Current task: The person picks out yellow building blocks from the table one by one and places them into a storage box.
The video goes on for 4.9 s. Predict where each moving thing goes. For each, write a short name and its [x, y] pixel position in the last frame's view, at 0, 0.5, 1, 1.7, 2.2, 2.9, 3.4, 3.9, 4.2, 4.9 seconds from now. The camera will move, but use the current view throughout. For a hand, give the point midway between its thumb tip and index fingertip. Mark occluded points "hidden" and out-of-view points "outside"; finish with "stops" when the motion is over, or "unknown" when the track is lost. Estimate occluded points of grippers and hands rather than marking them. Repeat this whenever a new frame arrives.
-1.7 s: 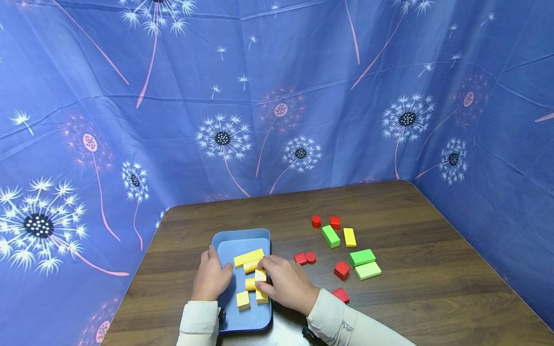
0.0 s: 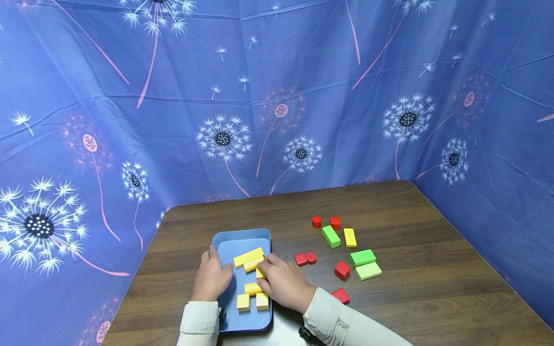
right hand: [262, 278] [261, 280] [265, 286] [263, 290] [264, 284] [270, 279] [282, 270] [304, 252] [318, 242] [337, 235]

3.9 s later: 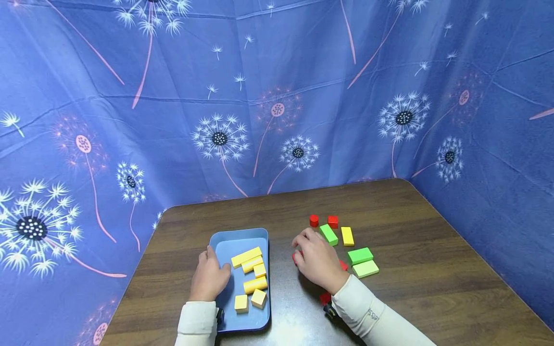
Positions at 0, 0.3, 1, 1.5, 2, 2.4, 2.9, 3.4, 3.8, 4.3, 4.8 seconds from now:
flat yellow rectangular block: [347, 235] [347, 235] hidden hidden hidden [347, 232] [347, 232] [341, 229] [336, 227] [325, 228] [312, 229]
right hand: [301, 251] [315, 241] [335, 234] [340, 234] [343, 236] [343, 241] [346, 245] [347, 234] [341, 228] [330, 229] [316, 231]

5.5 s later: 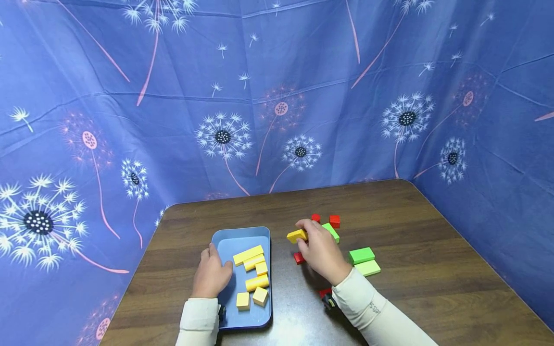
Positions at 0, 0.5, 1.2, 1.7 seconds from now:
flat yellow rectangular block: [297, 235] [283, 241] [268, 252] [262, 253]
right hand: [302, 235] [290, 243] [276, 254] [272, 258]

